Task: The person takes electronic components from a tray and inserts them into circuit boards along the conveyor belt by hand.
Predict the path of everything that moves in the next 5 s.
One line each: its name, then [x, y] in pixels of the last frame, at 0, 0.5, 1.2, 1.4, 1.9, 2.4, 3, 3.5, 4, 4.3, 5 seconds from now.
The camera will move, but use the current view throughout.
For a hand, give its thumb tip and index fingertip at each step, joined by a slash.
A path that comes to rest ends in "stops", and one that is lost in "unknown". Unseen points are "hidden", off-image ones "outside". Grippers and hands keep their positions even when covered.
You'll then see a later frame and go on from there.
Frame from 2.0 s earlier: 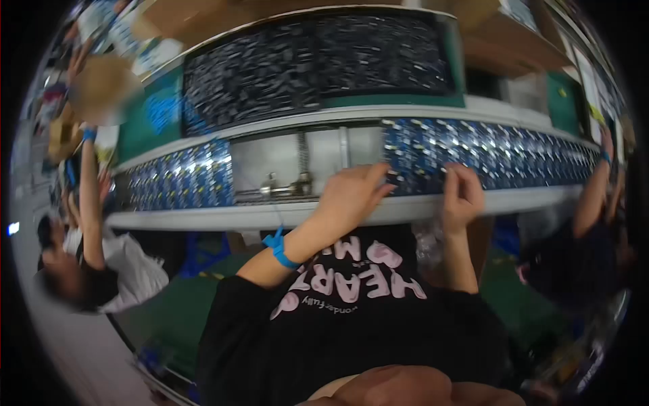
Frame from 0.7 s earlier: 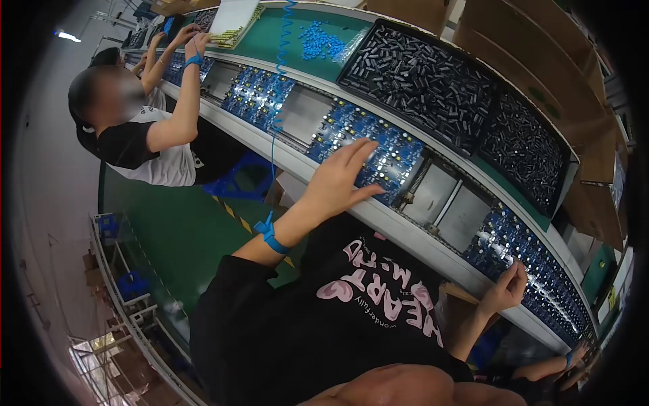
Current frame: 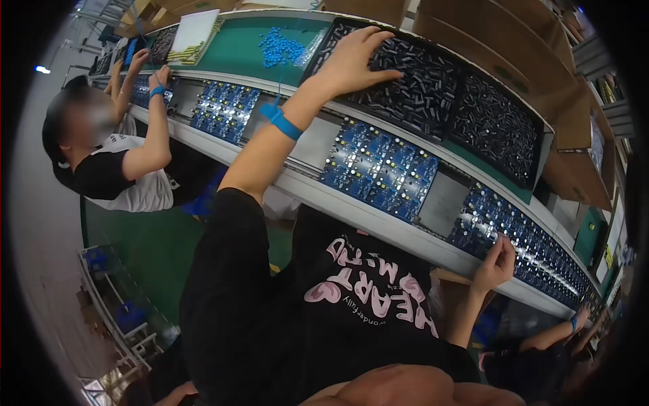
large black capacitor: hidden hidden hidden hidden hidden hidden hidden hidden [413, 130] [417, 138] [421, 149]
small black capacitor: hidden hidden hidden hidden hidden hidden [490, 156] [480, 163] [448, 163] [441, 163] hidden
left hand: [398, 76]/[390, 34] [369, 67]/[365, 51] [324, 39]/[317, 28] [309, 21]/[307, 13] [332, 40]/[336, 32] [355, 197]/[368, 191] [363, 115]/[369, 106] [404, 99]/[415, 92] [405, 128]/[419, 121] [409, 141]/[421, 136] [412, 149]/[425, 145]
right hand: [498, 241]/[500, 236] [520, 172]/[526, 157] [504, 125]/[503, 114] [511, 121]/[510, 111] [513, 148]/[509, 134] [497, 165]/[490, 150] [494, 159]/[485, 151] [489, 163]/[476, 156] [453, 165]/[450, 157] [446, 168]/[446, 163] [477, 146]/[477, 138]

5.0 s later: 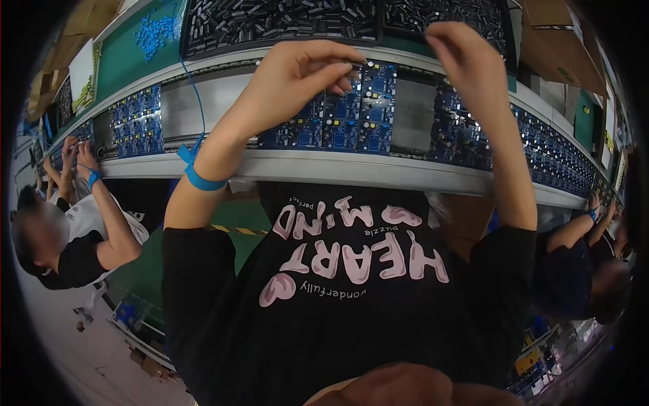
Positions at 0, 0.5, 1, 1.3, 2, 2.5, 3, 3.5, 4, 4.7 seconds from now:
large black capacitor: [357, 65] [375, 72] hidden hidden hidden hidden hidden hidden hidden hidden
large black capacitor: hidden hidden hidden hidden hidden [355, 28] [360, 56] [362, 82] [362, 84] hidden
small black capacitor: hidden hidden [472, 35] [458, 60] [417, 77] [396, 99] [395, 99] hidden hidden hidden
left hand: [345, 70]/[360, 58] [368, 77]/[374, 66] [380, 74]/[386, 65] [382, 74]/[387, 66] [353, 11]/[361, 1] [347, 31]/[359, 19] [348, 61]/[368, 51] [350, 83]/[366, 77] [351, 88]/[367, 78] [373, 102]/[388, 90]
right hand: [433, 40]/[429, 29] [453, 10]/outside [480, 49]/[471, 36] [469, 62]/[452, 53] [426, 81]/[418, 77] [404, 101]/[403, 93] [403, 103]/[405, 95] [418, 73]/[420, 65] [455, 34]/[449, 20] [468, 77]/[459, 63]

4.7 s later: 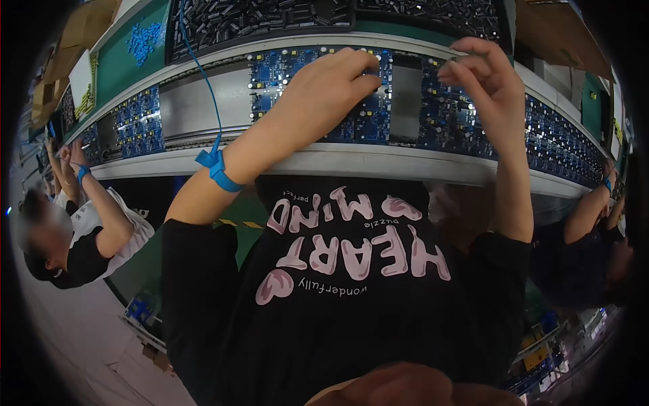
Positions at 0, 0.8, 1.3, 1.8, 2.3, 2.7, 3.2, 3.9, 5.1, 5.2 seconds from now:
blue circuit board panel: [321, 94] [321, 94] [321, 94] [321, 94] [321, 94] [321, 94] [321, 94] [321, 94] [334, 91] [335, 91]
large black capacitor: hidden hidden hidden hidden hidden [332, 38] [338, 76] hidden hidden hidden
small black capacitor: [453, 56] [436, 70] [436, 76] [432, 91] [389, 118] [387, 120] hidden hidden hidden hidden
left hand: [361, 94]/[375, 82] [370, 92]/[378, 83] [369, 93]/[378, 84] [347, 15]/[358, 3] [338, 2]/outside [318, 44]/[332, 27] [322, 80]/[345, 69] [361, 128]/[376, 117] [374, 126]/[390, 115] [376, 126]/[390, 117]
right hand: [457, 64]/[447, 50] [448, 72]/[430, 63] [445, 78]/[433, 68] [442, 94]/[431, 83] [399, 121]/[399, 113] [397, 122]/[397, 113] [482, 19]/[479, 3] outside [457, 1]/outside [455, 0]/outside

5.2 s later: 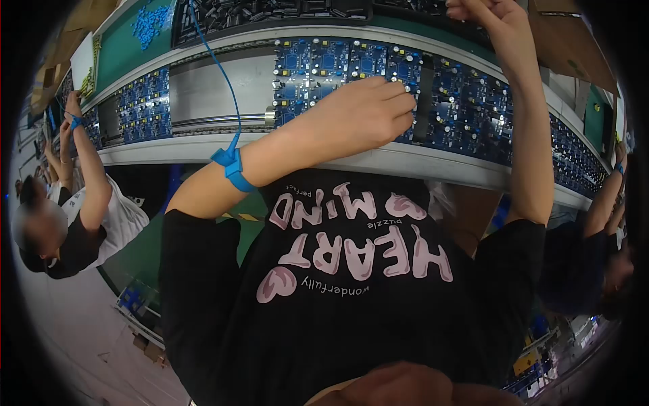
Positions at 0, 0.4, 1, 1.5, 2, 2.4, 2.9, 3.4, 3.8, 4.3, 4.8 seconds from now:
small black capacitor: hidden outside [411, 24] [382, 51] [381, 50] [383, 52] hidden hidden hidden hidden hidden
small black capacitor: hidden hidden hidden hidden hidden hidden hidden hidden outside [453, 19] [438, 28]
right hand: [471, 9]/outside [462, 9]/outside [421, 30]/[412, 19] [388, 54]/[386, 48] [387, 52]/[387, 46] [387, 55]/[389, 49] [412, 1]/outside outside [485, 18]/[476, 7] [466, 21]/[452, 12] [451, 30]/[435, 18]

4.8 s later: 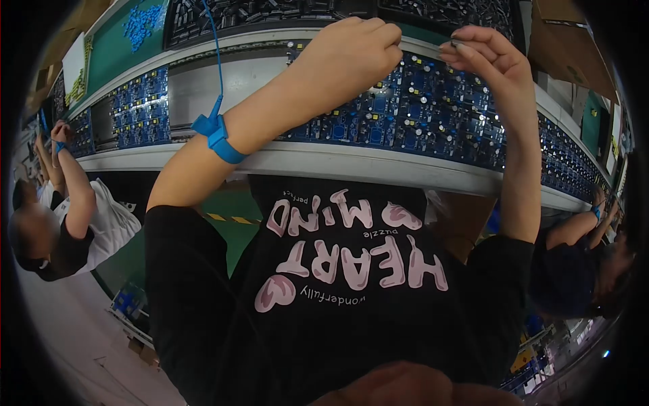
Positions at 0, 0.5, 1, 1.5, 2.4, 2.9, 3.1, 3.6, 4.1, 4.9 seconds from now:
large black capacitor: hidden hidden [356, 20] [358, 38] [357, 69] [374, 73] hidden hidden hidden hidden
small black capacitor: [453, 44] [434, 65] [397, 92] [395, 90] hidden hidden hidden hidden hidden hidden
small black capacitor: hidden hidden hidden hidden hidden [451, 37] [456, 56] [440, 69] [426, 82] [383, 120]
left hand: [386, 64]/[385, 55] [371, 11]/outside [330, 41]/[339, 28] [338, 42]/[355, 34] [346, 78]/[359, 62] [359, 95]/[370, 86] [359, 95]/[373, 84] [367, 92]/[374, 80] [332, 21]/[343, 10] [299, 56]/[311, 40]
right hand: [466, 46]/[450, 33] [444, 67]/[434, 57] [405, 93]/[405, 86] [404, 93]/[403, 87] [452, 26]/[447, 15] [459, 47]/[453, 32] [464, 60]/[450, 46] [448, 70]/[431, 59] [436, 84]/[423, 71] [393, 122]/[393, 116]

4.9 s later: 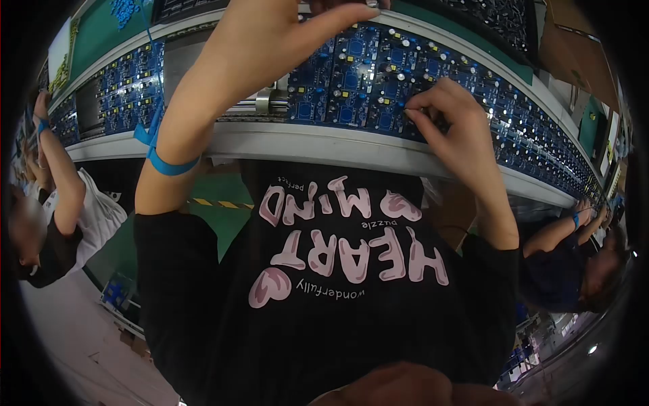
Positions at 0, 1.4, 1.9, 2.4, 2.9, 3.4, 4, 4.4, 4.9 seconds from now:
large black capacitor: [377, 6] [360, 83] [381, 96] hidden hidden hidden hidden hidden hidden
small black capacitor: hidden hidden hidden [487, 29] [476, 33] [434, 32] [375, 33] [369, 32] hidden
left hand: [332, 32]/[347, 17] [341, 86]/[358, 78] [359, 115]/[376, 106] [377, 118]/[397, 108] [383, 103]/[395, 95] outside [285, 5]/outside outside outside
right hand: [415, 112]/[416, 106] [478, 27]/[472, 13] [493, 17]/[485, 7] [500, 45]/[487, 30] [486, 47]/[468, 29] [446, 37]/[434, 27] [382, 37]/[381, 30] [383, 28]/[378, 13] outside

